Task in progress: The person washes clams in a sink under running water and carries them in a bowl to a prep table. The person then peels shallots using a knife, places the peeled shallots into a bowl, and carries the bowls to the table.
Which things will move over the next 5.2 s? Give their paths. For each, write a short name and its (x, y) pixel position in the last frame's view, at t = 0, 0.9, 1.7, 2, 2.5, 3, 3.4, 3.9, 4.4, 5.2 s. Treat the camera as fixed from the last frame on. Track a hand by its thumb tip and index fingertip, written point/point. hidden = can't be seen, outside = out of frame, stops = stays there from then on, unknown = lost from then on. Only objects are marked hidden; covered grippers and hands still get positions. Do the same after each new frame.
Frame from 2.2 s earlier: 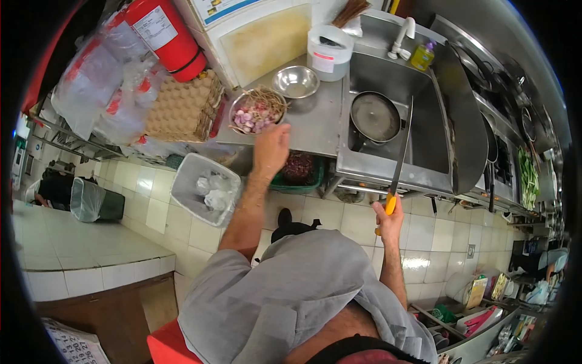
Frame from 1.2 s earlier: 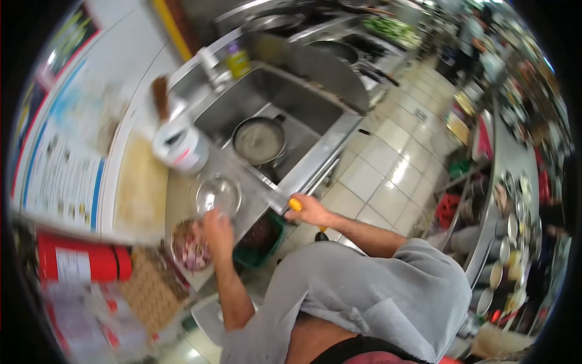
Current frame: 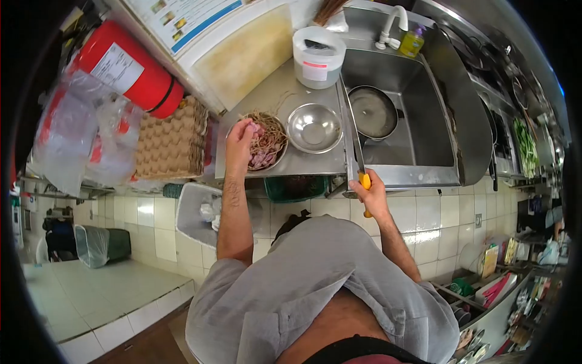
long knife with yellow handle: (357, 150) (339, 138) (334, 130) (325, 125) (289, 93) (299, 61) (325, 77) (315, 83) (295, 96) (302, 95)
reddish-purple shallot: hidden hidden (260, 130) (249, 121) (261, 120) (274, 94) (289, 110) (279, 108) (289, 108) (298, 110)
left hand: (250, 124)/(251, 118) (239, 128)/(240, 120) (259, 133)/(259, 124) (252, 122)/(251, 117) (266, 124)/(257, 112) (275, 98)/(273, 89) (288, 104)/(296, 108) (272, 100)/(284, 98) (288, 110)/(289, 99) (302, 116)/(300, 103)
right hand: (350, 181)/(357, 175) (338, 150)/(337, 137) (336, 146)/(337, 137) (322, 144)/(327, 132) (278, 122)/(294, 96) (285, 93)/(297, 63) (312, 104)/(326, 81) (311, 107)/(323, 90) (313, 121)/(312, 105) (313, 119)/(308, 108)

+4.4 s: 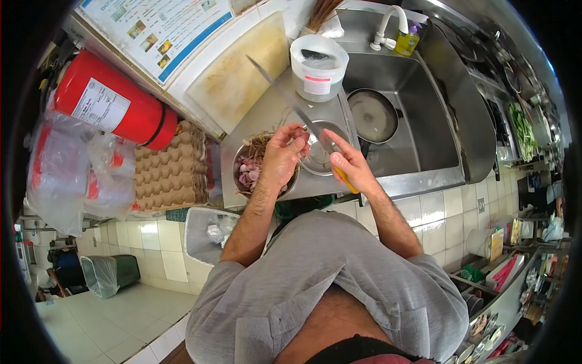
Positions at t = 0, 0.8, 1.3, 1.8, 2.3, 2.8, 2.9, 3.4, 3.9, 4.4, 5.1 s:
long knife with yellow handle: (307, 124) (315, 121) (304, 134) (302, 138) (310, 134) (320, 133) (320, 134) (321, 134) (329, 136) (320, 133) (307, 136)
reddish-purple shallot: (300, 136) (311, 137) (315, 138) (318, 141) (321, 143) (321, 143) (321, 144) (319, 143) (316, 144) (317, 144) (315, 151)
left hand: (300, 138)/(299, 124) (316, 143)/(312, 128) (319, 152)/(317, 135) (316, 148)/(312, 134) (321, 148)/(316, 136) (322, 144)/(320, 134) (322, 143)/(323, 135) (314, 140)/(318, 130) (310, 144)/(315, 138) (311, 145)/(314, 137) (315, 145)/(317, 139)
right hand: (331, 152)/(325, 130) (331, 149)/(321, 134) (330, 159)/(329, 133) (322, 167)/(324, 139) (333, 159)/(328, 139) (334, 151)/(327, 137) (333, 152)/(327, 138) (333, 148)/(327, 139) (337, 146)/(332, 140) (335, 152)/(333, 135) (328, 154)/(326, 138)

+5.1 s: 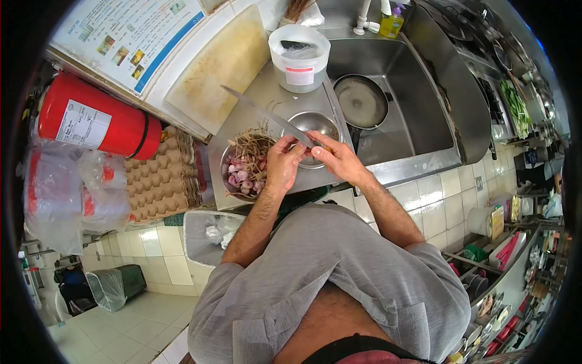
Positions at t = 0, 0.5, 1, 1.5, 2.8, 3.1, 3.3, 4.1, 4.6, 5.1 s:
long knife with yellow handle: (291, 130) (316, 128) (289, 142) (292, 141) (297, 133) (285, 139) (288, 136) (312, 141) (334, 140) (347, 121)
reddish-purple shallot: (301, 146) (302, 141) (300, 142) hidden (300, 141) (295, 138) (297, 141) (306, 147) (317, 142) (327, 138)
left hand: (301, 139)/(302, 132) (298, 145)/(300, 133) (303, 146)/(304, 137) (305, 146)/(306, 138) (296, 140)/(296, 129) (297, 143)/(295, 131) (299, 143)/(296, 132) (307, 145)/(305, 135) (327, 141)/(324, 129) (322, 136)/(323, 127)
right hand: (315, 148)/(311, 131) (325, 135)/(319, 131) (317, 159)/(314, 134) (320, 160)/(317, 137) (321, 148)/(315, 134) (312, 158)/(307, 134) (315, 156)/(308, 138) (330, 151)/(315, 140) (352, 156)/(343, 131) (358, 124)/(345, 121)

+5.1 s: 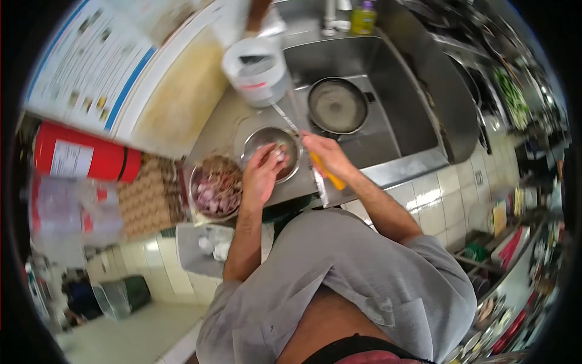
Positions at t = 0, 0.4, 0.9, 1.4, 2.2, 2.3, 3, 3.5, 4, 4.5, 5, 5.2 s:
long knife with yellow handle: (298, 134) (266, 146) (244, 157) (271, 145) (234, 165) (235, 163) (249, 152) (270, 145) (237, 158) (247, 152) (269, 145) (259, 148)
reddish-purple shallot: (279, 154) (258, 156) (252, 166) (251, 161) (249, 159) (250, 160) (251, 158) (253, 161) (251, 155) stops
left hand: (273, 152)/(275, 143) (257, 160)/(258, 146) (252, 168)/(256, 157) (249, 166)/(250, 151) (249, 167)/(249, 151) (249, 166)/(249, 151) (251, 158)/(252, 147) (246, 162)/(251, 149) (250, 165)/(251, 149) (254, 163)/(249, 149) (245, 157)/(249, 143) (246, 156)/(249, 145)
right hand: (307, 137)/(300, 133) (280, 157)/(283, 145) (259, 170)/(261, 152) (277, 151)/(275, 158) (260, 181)/(258, 158) (260, 178)/(257, 159) (261, 164)/(261, 154) (271, 151)/(275, 143) (251, 175)/(259, 152) (254, 164)/(256, 157) (275, 150)/(276, 154) (266, 159)/(268, 148)

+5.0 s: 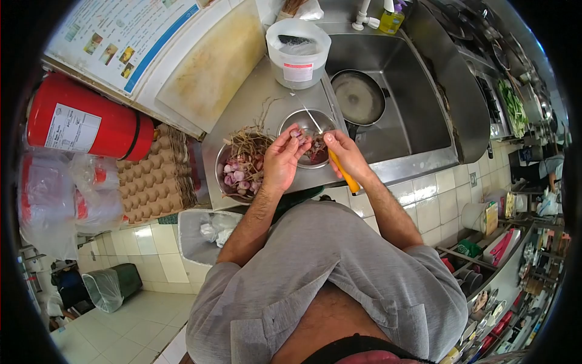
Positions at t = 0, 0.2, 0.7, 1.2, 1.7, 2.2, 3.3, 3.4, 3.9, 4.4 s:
long knife with yellow handle: (318, 128) (312, 129) (285, 139) (311, 130) (307, 133) (311, 133) (318, 131) (319, 132) (309, 136) (257, 153)
reddish-purple shallot: (296, 136) (297, 136) (300, 139) (305, 150) (307, 142) (301, 141) (275, 149) (259, 152) (265, 154) hidden
small pink shallot: hidden hidden hidden hidden hidden hidden hidden hidden (246, 159) (276, 149)
left hand: (294, 137)/(297, 124) (295, 136)/(298, 126) (296, 144)/(299, 134) (299, 148)/(306, 142) (306, 142)/(309, 133) (301, 141)/(304, 131) (269, 145)/(274, 137) (254, 148)/(259, 140) (236, 155)/(236, 146) (270, 155)/(266, 140)
right hand: (327, 133)/(321, 138) (324, 141)/(317, 131) (314, 157)/(309, 132) (324, 142)/(313, 134) (323, 141)/(312, 139) (323, 141)/(312, 131) (328, 141)/(321, 132) (329, 141)/(322, 132) (320, 148)/(315, 136) (291, 177)/(288, 144)

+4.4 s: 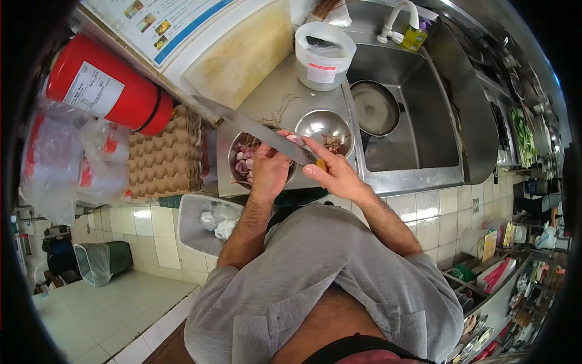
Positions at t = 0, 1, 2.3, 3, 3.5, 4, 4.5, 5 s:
long knife with yellow handle: (276, 140) (352, 139) (323, 138) (297, 112) (339, 125) (354, 130) (353, 130) (354, 125)
small pink shallot: (293, 140) (251, 163) hidden hidden hidden hidden hidden hidden
small unpeeled shallot: hidden hidden hidden hidden hidden (260, 140) (252, 130) (266, 131)
left hand: (287, 145)/(285, 130) (248, 160)/(248, 153) (265, 142)/(266, 140) (265, 144)/(266, 141) (266, 154)/(268, 140) (265, 137)/(261, 132) (257, 125)/(252, 118) (274, 135)/(268, 114)
right hand: (305, 168)/(305, 136) (355, 145)/(351, 137) (326, 168)/(325, 137) (288, 144)/(302, 111) (319, 151)/(341, 127) (340, 157)/(354, 130) (341, 157)/(354, 129) (339, 152)/(353, 126)

